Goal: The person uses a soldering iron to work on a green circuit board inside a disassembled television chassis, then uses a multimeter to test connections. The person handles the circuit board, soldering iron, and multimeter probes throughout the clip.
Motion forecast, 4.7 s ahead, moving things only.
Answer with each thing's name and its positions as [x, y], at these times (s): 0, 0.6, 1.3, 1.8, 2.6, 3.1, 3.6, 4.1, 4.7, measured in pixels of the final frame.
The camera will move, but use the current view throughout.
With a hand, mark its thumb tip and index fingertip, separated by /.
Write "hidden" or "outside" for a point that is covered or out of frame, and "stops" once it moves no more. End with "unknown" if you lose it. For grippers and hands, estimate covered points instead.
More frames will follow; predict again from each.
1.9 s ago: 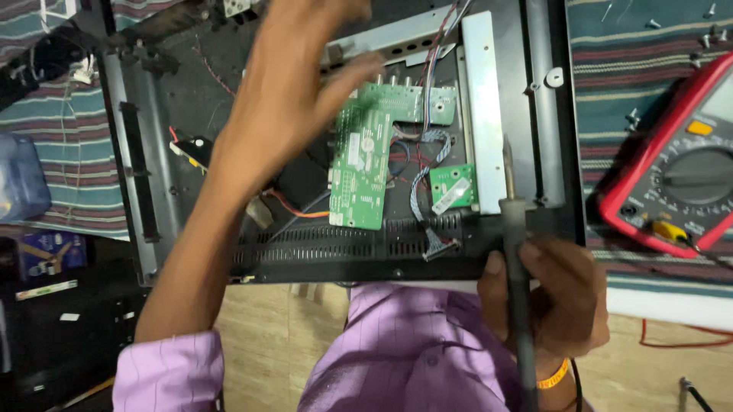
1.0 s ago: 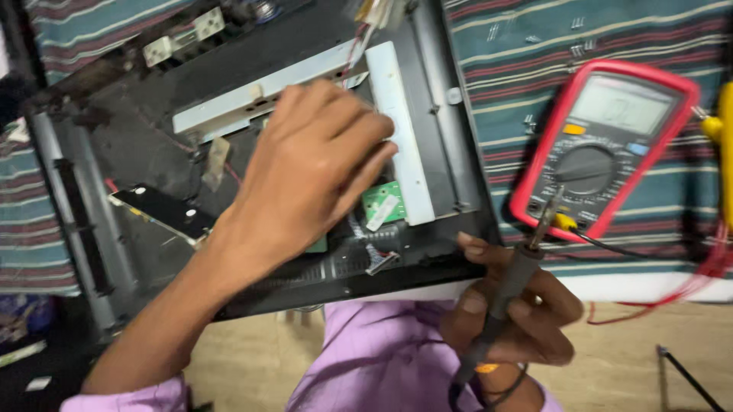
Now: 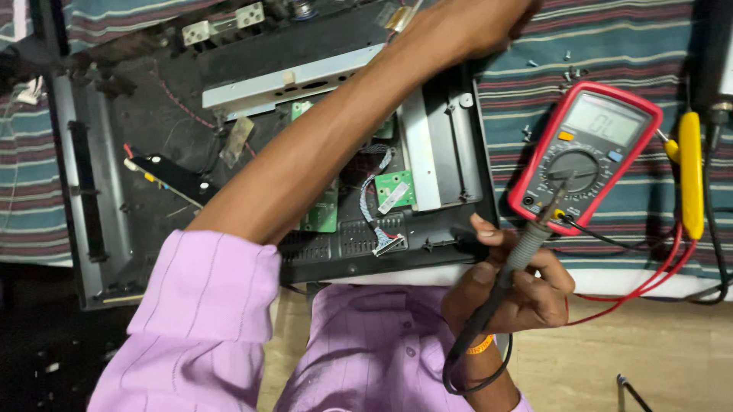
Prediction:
grey soldering iron: [507, 275] [523, 262] [423, 261] [364, 1] [478, 67] [493, 157] [494, 172] [503, 176] [491, 173]
blue solder wire spool: [301, 9] [301, 9] [301, 9] [301, 9] [420, 110] [457, 175] [463, 172] [460, 174] [461, 168]
short thin jumper wire: hidden hidden [376, 247] [305, 201] [346, 189] [391, 190] [382, 189] [433, 212] [383, 204]
left hand: [527, 31]/[540, 19] [387, 190]/[384, 183] [373, 257]/[371, 250] [288, 195]/[291, 190] [334, 189]/[339, 183] [381, 191]/[382, 189] [374, 191]/[379, 190] [422, 216]/[425, 214] [377, 206]/[380, 203]
right hand: [485, 270]/[526, 274] [477, 245]/[505, 249] [384, 244]/[396, 253] outside [429, 123]/[443, 83] [447, 188]/[470, 155] [469, 194]/[468, 166] [452, 188]/[475, 170] [457, 185]/[467, 158]

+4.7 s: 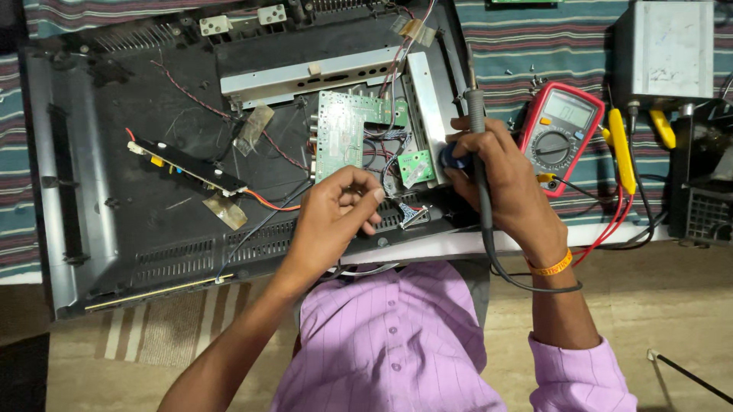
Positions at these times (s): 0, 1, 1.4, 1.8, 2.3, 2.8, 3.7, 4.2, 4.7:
grey soldering iron: [481, 158] [461, 272] stops
left hand: [383, 194]/[382, 192] [377, 192]/[378, 192] [374, 194]/[375, 195] [375, 192]/[375, 194] [376, 190]/[378, 192] [379, 199]/[376, 200] [380, 206]/[377, 208] stops
right hand: [450, 172]/[463, 145] [441, 257]/[461, 242] [443, 258]/[455, 248] [439, 257]/[451, 247] [441, 257]/[451, 246] [448, 259]/[464, 247] [441, 257]/[453, 248] [437, 257]/[451, 247] [444, 257]/[458, 249]

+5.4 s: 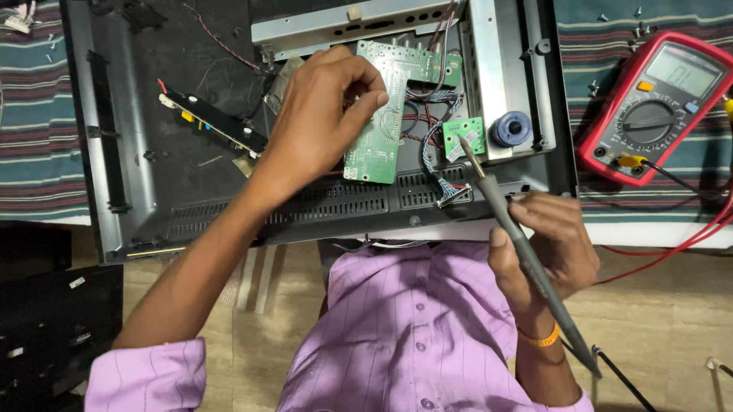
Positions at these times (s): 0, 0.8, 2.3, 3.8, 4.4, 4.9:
grey soldering iron: [522, 246] [514, 222] [478, 207] [495, 202] [508, 197] [509, 197]
short thin jumper wire: [389, 98] [392, 106] [391, 115] stops
left hand: [381, 96]/[373, 91] [389, 109]/[386, 95] [385, 113]/[384, 99] stops
right hand: [498, 221]/[518, 209] [482, 196]/[501, 184] [436, 177]/[449, 154] [463, 170]/[476, 152] [477, 166]/[491, 154] [479, 165]/[496, 153]

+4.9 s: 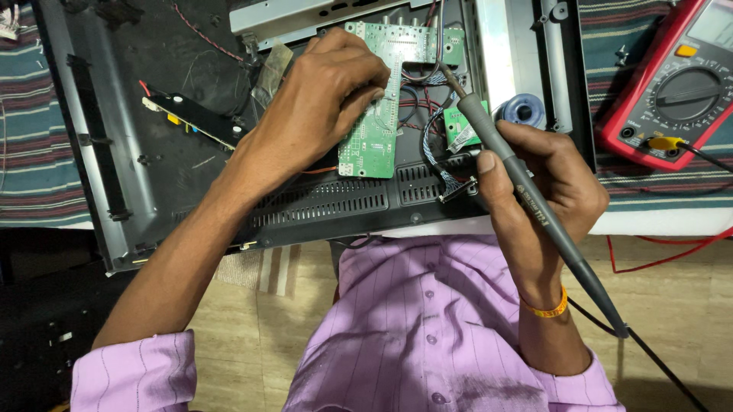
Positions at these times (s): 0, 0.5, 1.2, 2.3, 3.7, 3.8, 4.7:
grey soldering iron: [522, 183] [527, 178] [524, 183] [482, 209] [509, 197] stops
short thin jumper wire: [388, 95] [388, 97] [387, 111] [393, 116] [392, 112] [392, 112] hidden
left hand: [382, 97]/[383, 82] [383, 105]/[386, 90] [383, 117]/[372, 107] [384, 118]/[376, 115] [380, 121]/[382, 112] stops
right hand: [489, 149]/[507, 135] [497, 151]/[521, 128] [492, 153]/[516, 130] [443, 181]/[453, 160] [477, 167]/[496, 143] [478, 168]/[497, 144] [483, 173]/[506, 155]

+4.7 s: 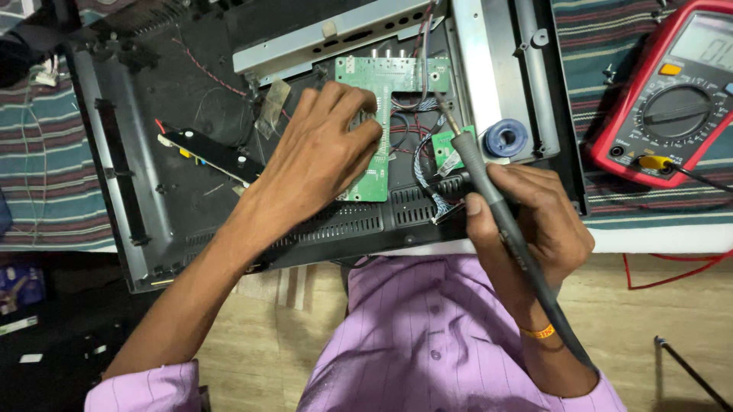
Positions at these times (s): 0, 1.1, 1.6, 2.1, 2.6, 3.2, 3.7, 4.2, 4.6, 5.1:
grey soldering iron: [504, 220] [583, 227] [588, 216] [577, 217] [677, 258] outside outside outside stops
left hand: [373, 148]/[375, 133] [309, 138]/[302, 118] [362, 161]/[363, 128] [353, 162]/[370, 125] [339, 200]/[336, 168] [367, 247]/[366, 225] [400, 252]/[404, 229] [417, 252]/[422, 228] [427, 262]/[430, 238] [437, 259]/[446, 242]
right hand: [476, 194]/[497, 176] [562, 207]/[577, 186] [568, 192]/[584, 176] [556, 194]/[574, 178] [669, 241]/[703, 221] outside outside outside unknown

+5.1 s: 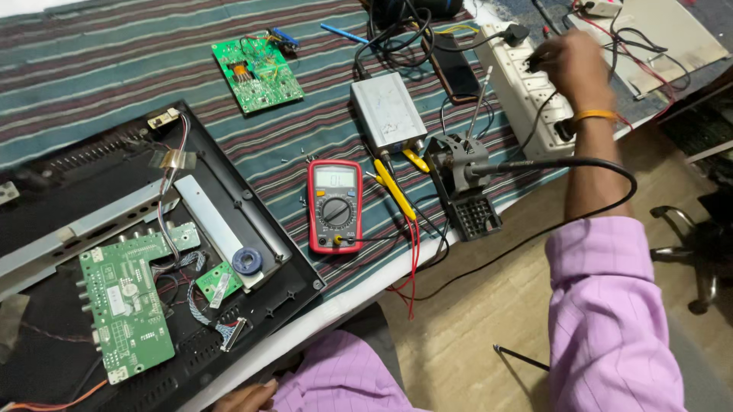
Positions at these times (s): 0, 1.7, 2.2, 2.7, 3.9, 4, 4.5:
blue solder wire spool: [246, 261] [246, 261] [246, 261] [246, 261] [267, 145] [253, 150] [253, 150]
left hand: [284, 394]/[283, 371] [316, 405]/[312, 383] outside/[307, 393] outside [137, 392]/[122, 387] [121, 392]/[110, 390] [127, 373]/[123, 376]

